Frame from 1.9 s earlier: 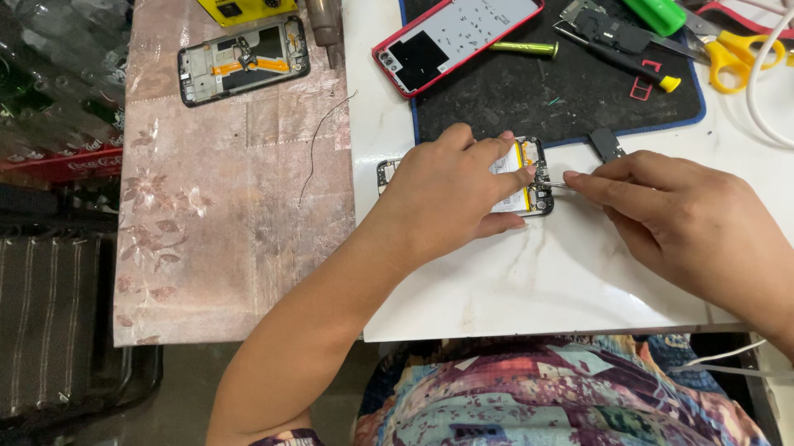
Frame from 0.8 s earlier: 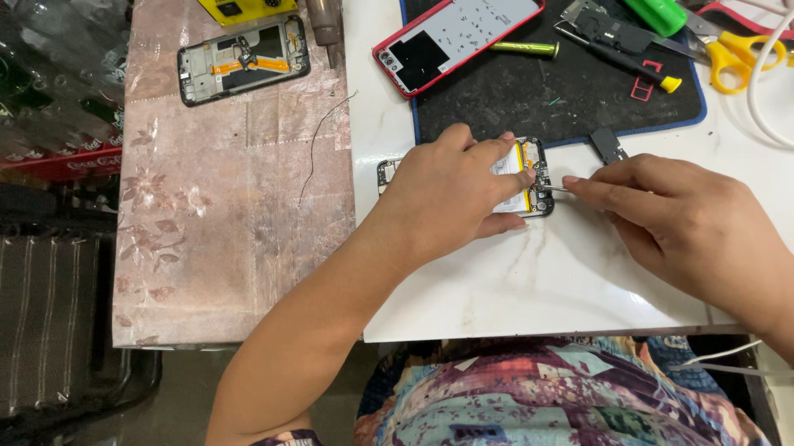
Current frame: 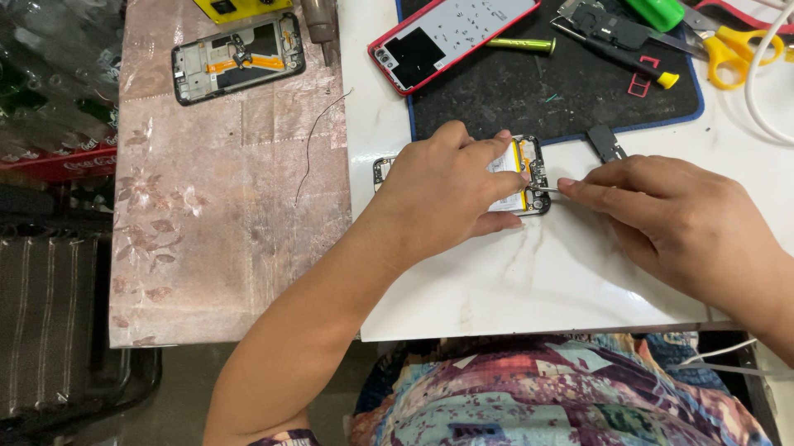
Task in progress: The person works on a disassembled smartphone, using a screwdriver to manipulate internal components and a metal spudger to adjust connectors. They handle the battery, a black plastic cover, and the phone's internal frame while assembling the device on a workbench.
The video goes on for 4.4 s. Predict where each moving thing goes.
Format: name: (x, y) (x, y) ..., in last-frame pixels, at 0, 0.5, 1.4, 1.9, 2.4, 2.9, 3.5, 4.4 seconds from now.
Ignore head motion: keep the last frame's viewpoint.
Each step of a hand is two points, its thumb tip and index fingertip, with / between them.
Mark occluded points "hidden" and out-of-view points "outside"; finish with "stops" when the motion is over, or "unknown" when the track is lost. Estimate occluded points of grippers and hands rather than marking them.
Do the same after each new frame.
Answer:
curved metal tweezers: (610, 192) (618, 191) (616, 192) (613, 188) (618, 190) (621, 189) (654, 220) hidden
small black plastic cover: (607, 147) (607, 147) (607, 147) (607, 147) (607, 147) (607, 147) (607, 147) (618, 167)
right hand: (615, 225)/(565, 185) (617, 216)/(576, 183) (614, 217)/(574, 185) (632, 220)/(567, 180) (625, 214)/(572, 183) (625, 215)/(573, 179) (593, 239)/(568, 183) (643, 196)/(604, 144)

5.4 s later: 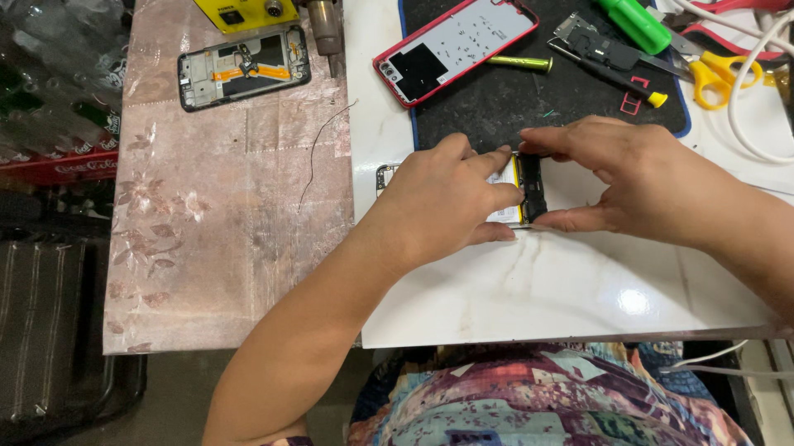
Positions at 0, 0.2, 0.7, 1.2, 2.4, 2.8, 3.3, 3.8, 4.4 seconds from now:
left hand: (508, 243)/(508, 203) (505, 243)/(502, 202) (506, 242)/(499, 203) (509, 244)/(518, 191) (504, 239)/(523, 194) (509, 242)/(521, 195) (507, 244)/(486, 162) (510, 231)/(509, 137) (536, 214)/(507, 178)
right hand: (546, 227)/(526, 132) (547, 227)/(523, 132) (546, 224)/(515, 126) (539, 227)/(535, 103) (559, 235)/(542, 175) (554, 241)/(537, 196) (553, 207)/(552, 176) (551, 179)/(542, 158) (555, 203)/(545, 174)

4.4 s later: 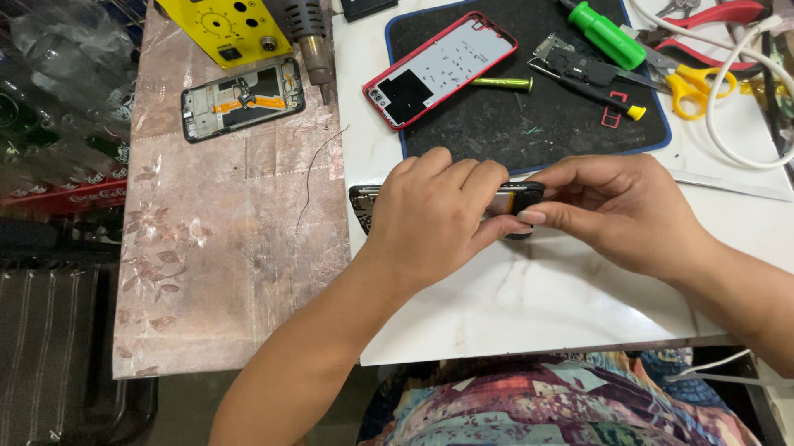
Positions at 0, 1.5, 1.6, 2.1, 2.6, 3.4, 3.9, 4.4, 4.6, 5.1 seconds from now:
opened smartphone with white battery: (449, 208) (440, 198) (439, 196) (433, 194) (431, 210) (438, 222) stops
small black plastic cover: (528, 206) (554, 187) (553, 187) (551, 172) (518, 178) (514, 196) (521, 207) (520, 200) (527, 213) (526, 218)
left hand: (519, 229)/(488, 196) (521, 213)/(479, 157) (520, 210)/(477, 156) (512, 207)/(474, 137) (496, 196)/(472, 146) (514, 211)/(508, 191) (508, 217)/(512, 195) (501, 203)/(506, 182) (511, 215)/(513, 190) (513, 216)/(516, 193)
right hand: (538, 217)/(528, 190) (567, 175)/(568, 171) (566, 171)/(567, 166) (559, 166)/(542, 145) (540, 192)/(537, 151) (538, 206)/(534, 188) (545, 204)/(547, 201) (561, 193)/(564, 185) (540, 208)/(543, 198) (545, 209)/(544, 202)

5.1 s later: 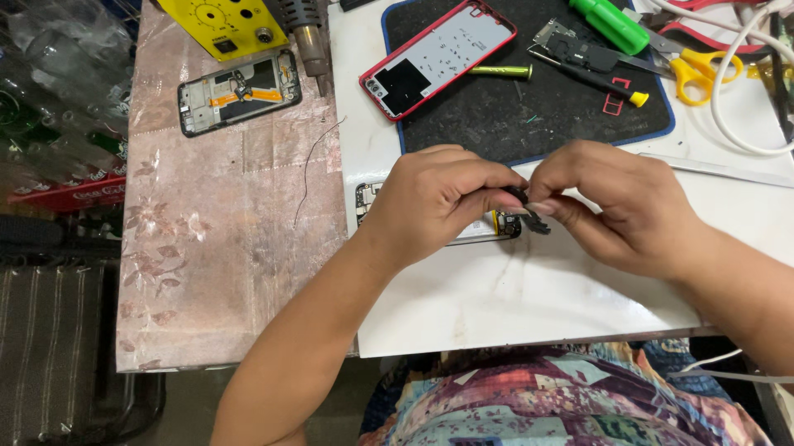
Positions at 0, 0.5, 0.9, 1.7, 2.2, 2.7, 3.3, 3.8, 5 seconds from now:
opened smartphone with white battery: (439, 212) (439, 212) (439, 212) (439, 212) (439, 210) (440, 200) (445, 173) stops
small black plastic cover: (528, 209) (522, 198) (533, 206) (520, 167) (530, 170) (535, 161) (532, 160) (523, 153) (529, 143)
left hand: (515, 207)/(518, 183) (508, 201)/(511, 179) (511, 212)/(520, 190) (514, 193)/(499, 161) (483, 258)/(478, 162) (491, 241)/(477, 146) (511, 206)/(480, 115) (508, 208)/(481, 119) (510, 203)/(477, 121)
right hand: (549, 199)/(548, 192) (664, 116)/(671, 100) (677, 119)/(688, 87) (545, 184)/(533, 143) (536, 173)/(509, 127) (546, 159)/(521, 119) (546, 161)/(544, 138) (538, 159)/(541, 135) (546, 142)/(536, 108)

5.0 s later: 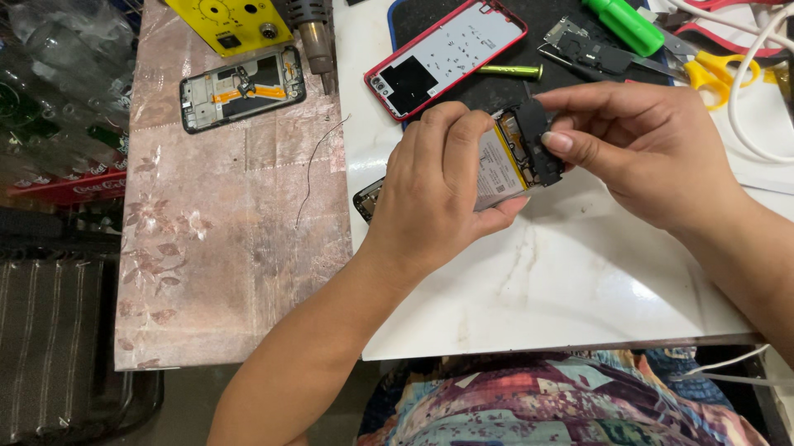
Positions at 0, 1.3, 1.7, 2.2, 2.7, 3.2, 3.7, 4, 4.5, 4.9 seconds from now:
opened smartphone with white battery: (457, 171) (465, 193) (466, 195) (465, 198) (464, 199) (464, 204) stops
small black plastic cover: (538, 142) (533, 146) (532, 146) (528, 153) (527, 152) (527, 154) (524, 154) (523, 160) stops
left hand: (519, 203)/(488, 119) (469, 148)/(473, 132) (456, 159)/(465, 136) (447, 160)/(464, 135) (452, 162)/(459, 139) (484, 170)/(468, 150) (493, 180)/(478, 152) (491, 175)/(477, 152) stops
right hand: (557, 141)/(547, 106) (546, 138)/(536, 133) (544, 138)/(535, 133) (539, 143)/(530, 138) (537, 145)/(529, 138) (540, 145)/(530, 139) (535, 154)/(527, 141) (531, 156)/(527, 145) (527, 157)/(526, 147) (525, 162)/(527, 142)

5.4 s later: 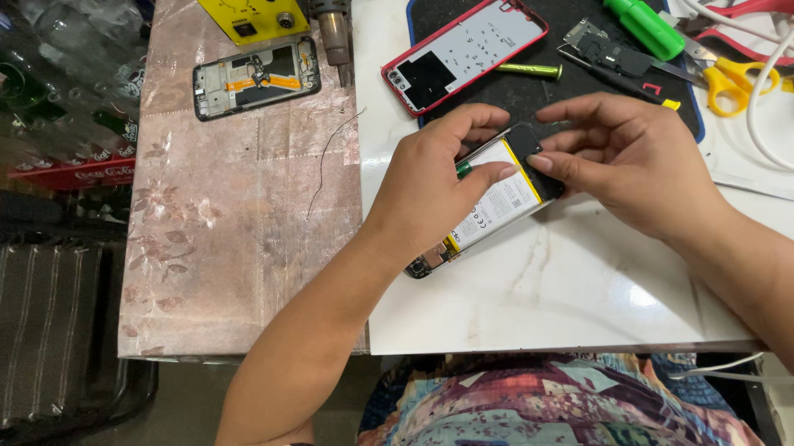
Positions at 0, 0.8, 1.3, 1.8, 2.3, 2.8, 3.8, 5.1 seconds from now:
opened smartphone with white battery: (484, 201) (471, 208) (460, 212) (448, 212) (451, 205) (450, 197) (445, 187) (483, 160)
small black plastic cover: (535, 161) (536, 176) (526, 185) (519, 180) (531, 190) (529, 190) (519, 176) (543, 146)
left hand: (511, 170)/(501, 117) (491, 160)/(491, 157) (516, 163)/(497, 153) (513, 165)/(486, 157) (529, 192)/(508, 164) (522, 176)/(504, 169) (507, 157)/(486, 145) (460, 213)/(429, 121)
right hand: (550, 162)/(542, 130) (545, 175)/(534, 149) (538, 184)/(526, 158) (527, 219)/(524, 217) (535, 200)/(530, 183) (544, 194)/(535, 176) (552, 163)/(520, 162) (521, 158)/(528, 111)

